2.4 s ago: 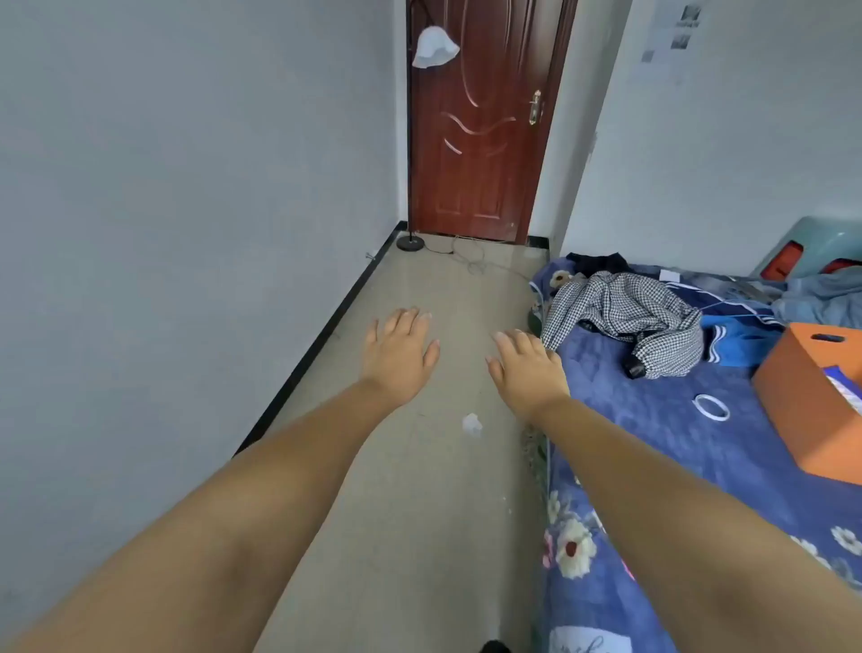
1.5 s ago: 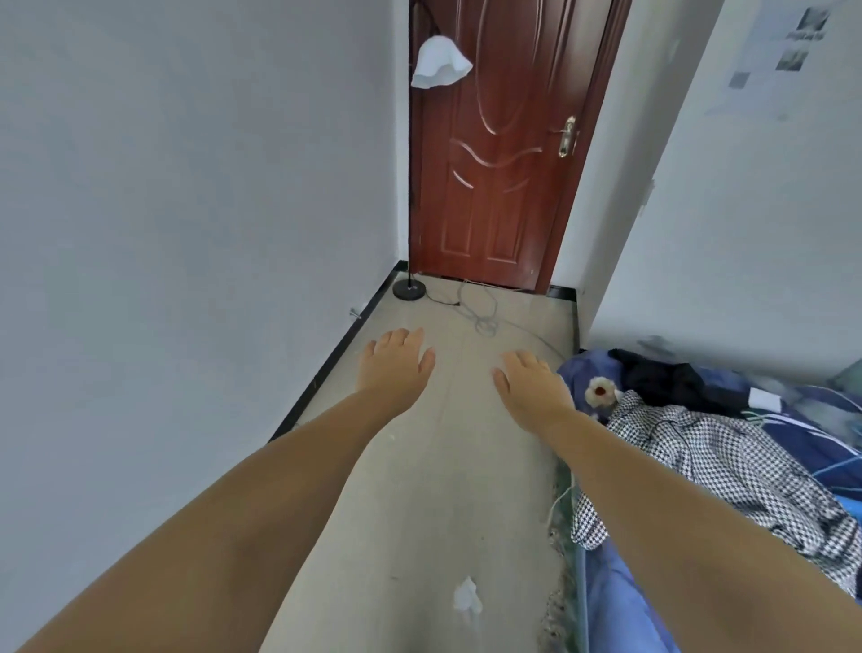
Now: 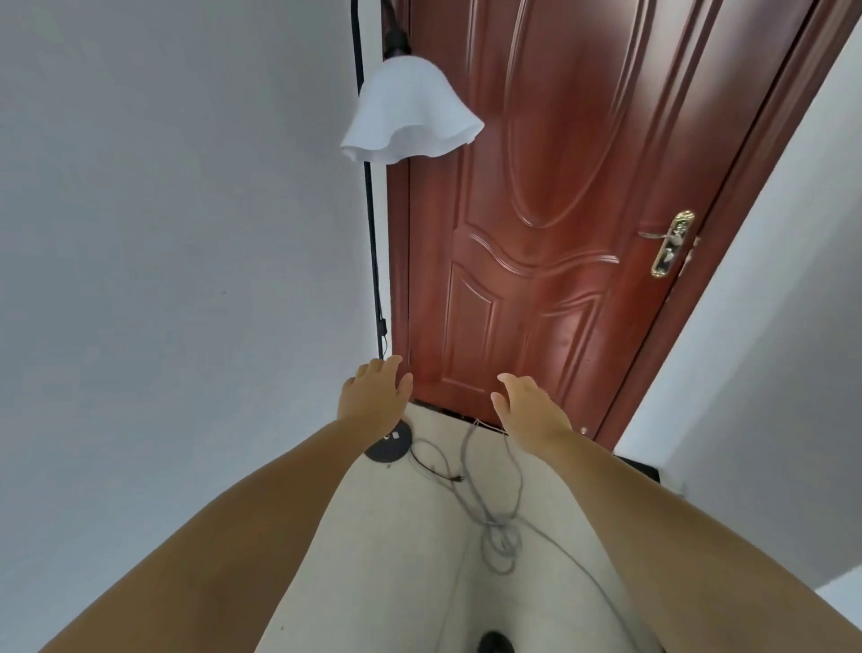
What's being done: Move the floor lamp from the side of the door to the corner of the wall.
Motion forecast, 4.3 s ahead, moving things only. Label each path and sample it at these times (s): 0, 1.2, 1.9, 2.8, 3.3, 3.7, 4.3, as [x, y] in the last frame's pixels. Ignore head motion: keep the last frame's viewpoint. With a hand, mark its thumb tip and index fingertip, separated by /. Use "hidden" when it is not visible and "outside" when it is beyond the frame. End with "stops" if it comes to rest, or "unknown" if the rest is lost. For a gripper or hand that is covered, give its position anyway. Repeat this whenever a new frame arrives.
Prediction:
black floor lamp with white shade: [372, 242] [372, 242] [358, 314] [341, 292] [252, 265] outside hidden
black power cord with inline switch: [428, 466] [428, 466] [349, 420] [358, 430] [294, 434] [153, 571] outside
left hand: [406, 375]/[397, 358] [403, 318]/[385, 323] [377, 309]/[382, 313] [366, 282]/[363, 287] [296, 242]/[299, 249] [73, 387]/[87, 424] unknown
right hand: [496, 392]/[501, 376] [429, 326]/[428, 324] [377, 370]/[378, 370] [383, 378]/[387, 373] [349, 364]/[358, 360] [251, 481]/[267, 477] outside

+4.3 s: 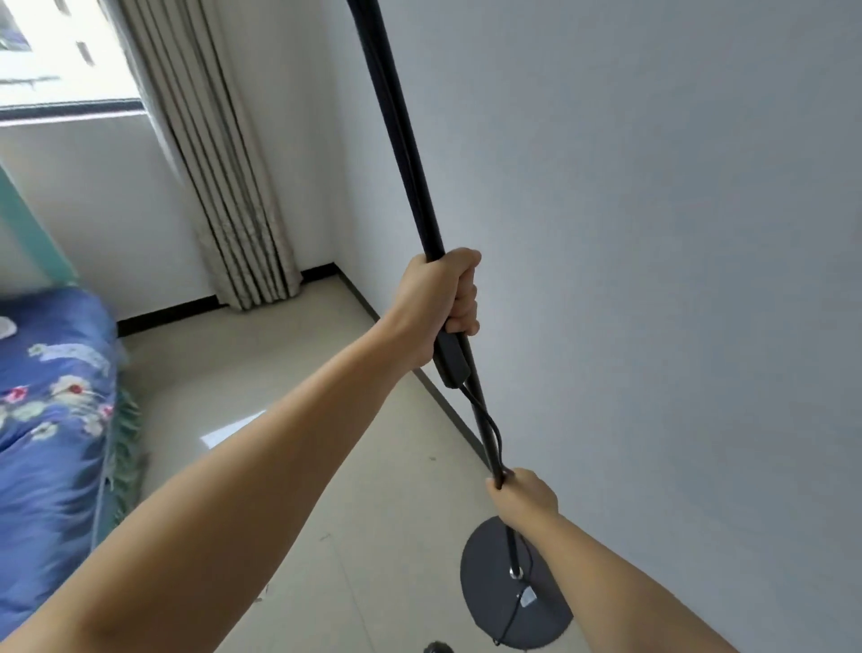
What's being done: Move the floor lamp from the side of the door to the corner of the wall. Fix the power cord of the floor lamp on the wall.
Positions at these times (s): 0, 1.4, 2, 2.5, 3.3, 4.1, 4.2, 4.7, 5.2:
black floor lamp with white shade: [432, 249] [247, 97] [287, 144] [309, 179] [308, 192] [311, 204] stops
black power cord with inline switch: [493, 428] [276, 163] [291, 185] [311, 220] [328, 234] [341, 221] stops
left hand: [477, 268]/[441, 284] [247, 86]/[235, 83] [279, 128]/[269, 128] [299, 178]/[292, 179] [307, 196]/[304, 194] [344, 221]/[343, 223] stops
right hand: [497, 479]/[496, 500] [290, 200]/[288, 199] [294, 209]/[293, 207] [311, 242]/[312, 246] [329, 239]/[329, 238] [348, 222]/[348, 225] stops

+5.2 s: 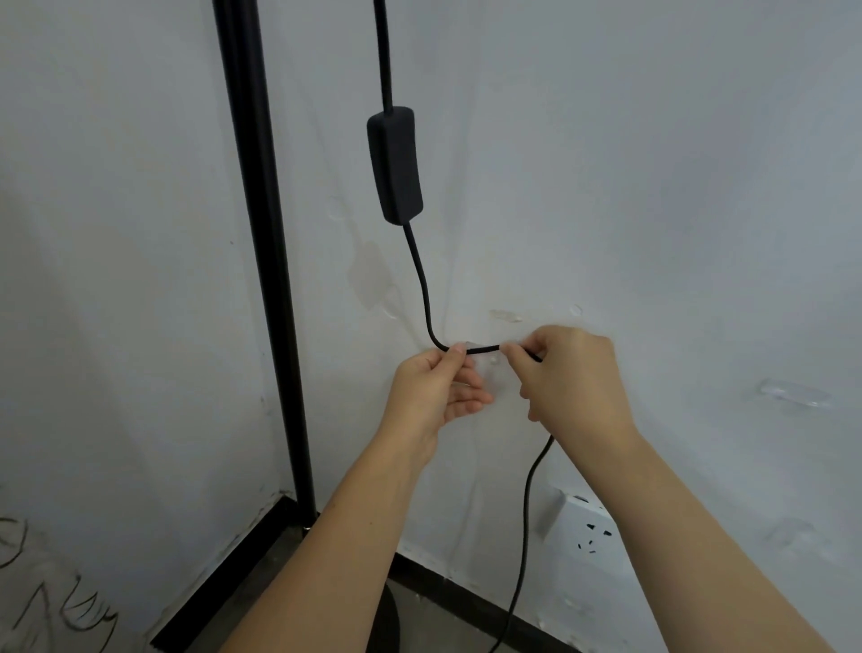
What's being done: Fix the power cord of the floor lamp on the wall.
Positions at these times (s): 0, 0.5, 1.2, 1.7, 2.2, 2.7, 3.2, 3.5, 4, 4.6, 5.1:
black power cord with inline switch: [482, 350] [503, 368] [657, 425] [685, 390] [697, 387] [704, 381] [735, 376] [733, 374] [734, 372] [700, 358] [697, 340]
left hand: [463, 343]/[475, 365] [476, 340]/[480, 368] [602, 394]/[634, 442] [769, 391]/[806, 418] [757, 380]/[803, 410] [820, 472]/[836, 501] [807, 523]/[770, 543] [780, 515]/[795, 554] [812, 511]/[779, 538] [601, 560]/[632, 571] [548, 619]/[539, 644]
right hand: [512, 337]/[524, 366] [520, 382]/[502, 411] [778, 455]/[795, 494] [823, 384]/[853, 409] outside [859, 533]/[830, 545] [791, 556]/[768, 581] [815, 558]/[792, 590] [753, 579]/[721, 575] [649, 579]/[634, 597] [633, 611]/[624, 615]

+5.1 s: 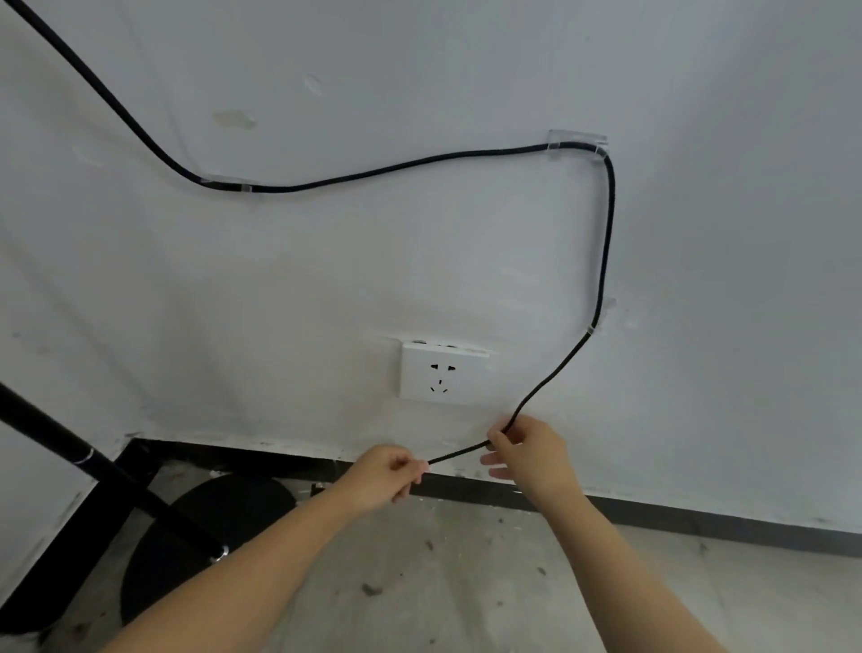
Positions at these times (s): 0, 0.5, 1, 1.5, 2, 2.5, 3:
black power cord with inline switch: [525, 149] [538, 133] [541, 125] [540, 123] [539, 122] [538, 121] [530, 134]
left hand: [424, 462]/[416, 485] [444, 451]/[439, 476] [438, 447]/[430, 462] [440, 445]/[431, 471] [433, 451]/[415, 475] [419, 452]/[412, 457] [413, 443]/[415, 448]
right hand: [495, 430]/[488, 436] [472, 430]/[468, 447] [497, 435]/[492, 452] [508, 439]/[503, 456] [516, 441]/[506, 456] [541, 446]/[531, 456] [525, 444]/[525, 454]

